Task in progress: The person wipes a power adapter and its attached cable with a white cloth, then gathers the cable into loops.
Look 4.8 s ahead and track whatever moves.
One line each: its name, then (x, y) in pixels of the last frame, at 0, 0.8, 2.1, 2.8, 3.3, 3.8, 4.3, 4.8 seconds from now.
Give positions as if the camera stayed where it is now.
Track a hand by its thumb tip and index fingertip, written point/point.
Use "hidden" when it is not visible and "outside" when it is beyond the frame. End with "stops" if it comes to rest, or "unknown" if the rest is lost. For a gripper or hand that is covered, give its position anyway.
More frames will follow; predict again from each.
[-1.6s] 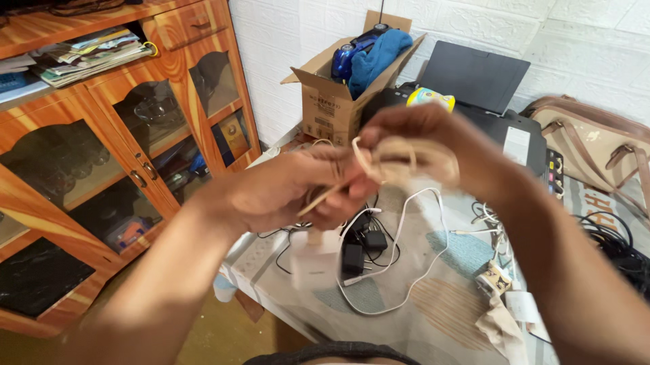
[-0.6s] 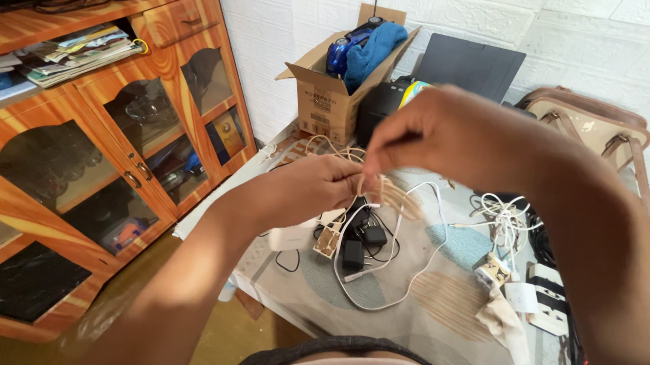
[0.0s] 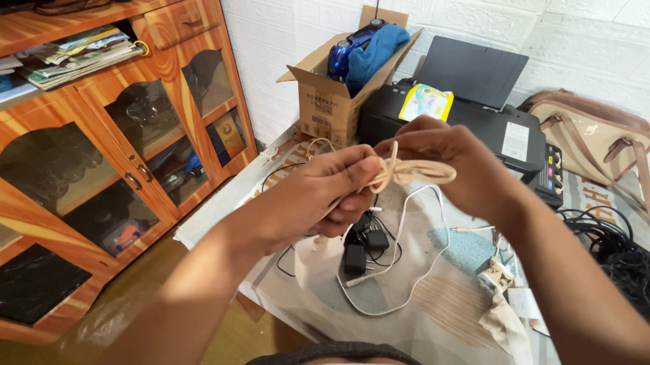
white power adapter with beige cable: (355, 208) (356, 197) (358, 201) (287, 204) (272, 204) (280, 207) (248, 204) (251, 199)
left hand: (374, 163)/(373, 190) (377, 135)/(380, 171) (362, 139)/(373, 159) (279, 144)/(294, 159) (261, 149)/(278, 158) (265, 149)/(279, 156) (218, 146)/(233, 150) (221, 141)/(237, 138)
right hand: (396, 167)/(377, 150) (449, 95)/(439, 91) (402, 127)/(395, 126) (318, 135)/(314, 119) (272, 140)/(266, 127) (278, 146)/(283, 142) (265, 156)/(292, 183) (255, 198)/(274, 218)

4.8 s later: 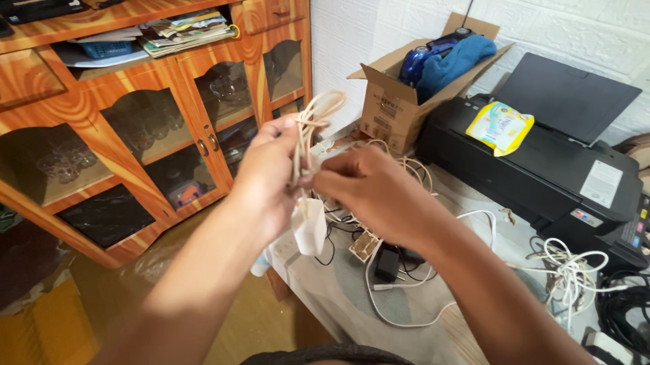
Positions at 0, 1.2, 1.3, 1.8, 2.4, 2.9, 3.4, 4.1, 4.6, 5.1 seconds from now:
white power adapter with beige cable: (308, 182) (317, 181) (316, 180) (319, 185) (321, 185) (326, 172) (329, 158) (420, 201) (549, 276) (542, 261)
left hand: (293, 123)/(307, 124) (325, 128)/(333, 141) (318, 118)/(322, 127) (309, 123)/(313, 127) (309, 137)/(317, 145) (314, 120)/(321, 122) (341, 99)/(349, 102) (380, 142)/(396, 159) (370, 155)/(372, 165) (352, 165)/(356, 174)
right hand: (314, 182)/(325, 205) (330, 176)/(337, 184) (323, 168)/(349, 183) (319, 192)/(333, 202) (327, 209)/(340, 218) (329, 233)/(344, 179) (334, 176)/(345, 136) (432, 170)/(427, 182) (572, 263)/(564, 265) (554, 255)/(622, 271)

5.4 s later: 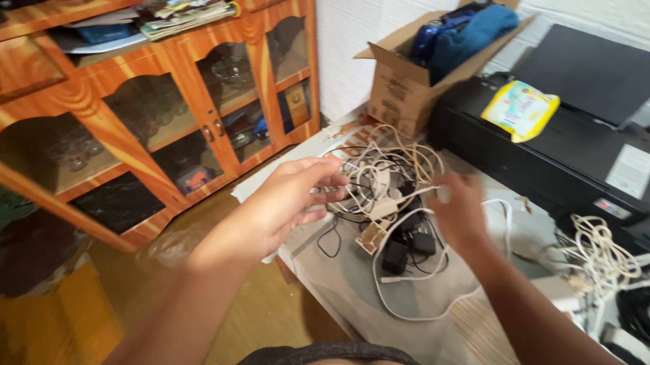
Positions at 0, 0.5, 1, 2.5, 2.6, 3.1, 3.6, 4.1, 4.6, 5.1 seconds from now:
flat white USB cable: (452, 301) (452, 301) (452, 301) (466, 259) (451, 275) (421, 238) (366, 263) (385, 271) (374, 273) (383, 317)
stained white cloth: outside outside outside outside outside outside outside outside (465, 204) (405, 175)
black plug adapter: (395, 257) (395, 257) (395, 256) (393, 283) stops
left hand: (333, 161)/(341, 169) (300, 178)/(310, 181) (315, 180)/(325, 184) (334, 180)/(341, 185) (337, 181)/(345, 190) (381, 158)/(393, 160) (391, 138)/(409, 140) (385, 135)/(402, 140) (358, 141)/(365, 167) (393, 146)/(402, 170)
right hand: (432, 198)/(436, 185) (389, 218)/(395, 211) (382, 257)/(413, 256) (413, 313)/(416, 314) (414, 265)/(414, 268) (385, 146)/(371, 155) (464, 209)/(447, 215) (472, 322)/(469, 323) (476, 168)/(498, 158) (441, 143)/(442, 129)

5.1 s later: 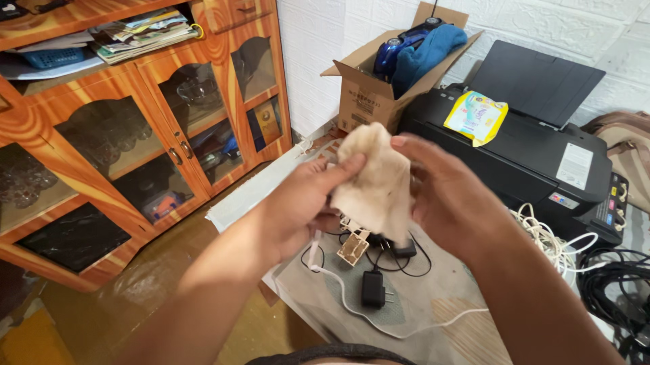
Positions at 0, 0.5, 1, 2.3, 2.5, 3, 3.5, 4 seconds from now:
flat white USB cable: (366, 319) (356, 310) (351, 309) (373, 294) (399, 264) (361, 294) (368, 292) (410, 267)
stained white cloth: (374, 182) (392, 178) (354, 172) (356, 199) (367, 207) (351, 193) (352, 203) (372, 219)
left hand: (360, 157)/(370, 179) (316, 152)/(337, 153) (338, 145)/(362, 144) (259, 125)/(267, 121) (228, 135)/(238, 125) (305, 150)/(317, 141) (302, 135)/(311, 131) (244, 157)/(238, 157)
right hand: (402, 151)/(403, 138) (393, 158)/(394, 160) (357, 156)/(341, 144) (357, 194)/(357, 167) (366, 201)/(370, 179) (357, 169)/(350, 169) (349, 168)/(349, 163) (363, 187)/(364, 179)

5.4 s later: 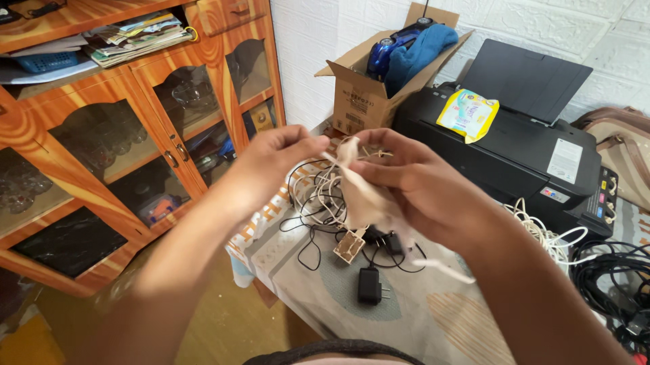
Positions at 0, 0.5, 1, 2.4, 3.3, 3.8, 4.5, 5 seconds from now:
flat white USB cable: (421, 262) (434, 277) (421, 233) (412, 262) (414, 244) (361, 133) (409, 122) (364, 128)
stained white cloth: (366, 198) (368, 200) (422, 192) (406, 185) (427, 183) (453, 185) (452, 163) (459, 189)
left hand: (321, 143)/(321, 162) (344, 148)/(344, 163) (250, 145)/(255, 158) (352, 130)/(361, 148) (393, 144)/(383, 149) (290, 114)/(284, 125) (407, 111)/(403, 118) (337, 111)/(331, 119)
right hand: (359, 159)/(352, 142) (357, 163)/(348, 142) (404, 160)/(390, 134) (377, 146)/(371, 128) (415, 139)/(400, 121) (439, 147)/(427, 128) (438, 119)/(428, 100) (437, 154)/(427, 138)

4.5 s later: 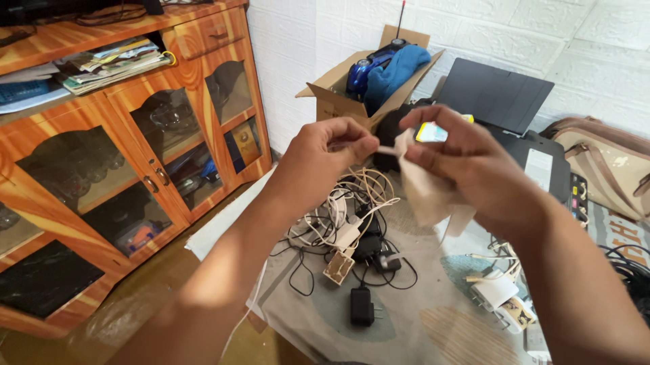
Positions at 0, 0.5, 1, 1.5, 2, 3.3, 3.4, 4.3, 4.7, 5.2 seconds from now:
flat white USB cable: (386, 150) (344, 154) (376, 126) (385, 145) (408, 150) (398, 189) (403, 198) (353, 103) (377, 146) (387, 178)
stained white cloth: (429, 188) (438, 211) (384, 190) (407, 203) (429, 182) (439, 214) (418, 204) (459, 212) (517, 140) (394, 164)
left hand: (383, 139)/(380, 145) (317, 138)/(312, 145) (364, 122)/(357, 128) (389, 119)/(392, 131) (416, 136)/(411, 120) (401, 168)/(391, 164) (415, 181)/(404, 175) (319, 124)/(315, 142) (359, 143)/(353, 141) (378, 158)/(376, 154)
right hand: (412, 147)/(402, 129) (415, 178)/(404, 163) (394, 156)/(390, 138) (393, 176)/(395, 140) (425, 143)/(405, 124) (441, 194)/(436, 191) (432, 177)/(417, 168) (475, 178)/(466, 177) (549, 121)/(561, 100) (387, 137)/(375, 130)

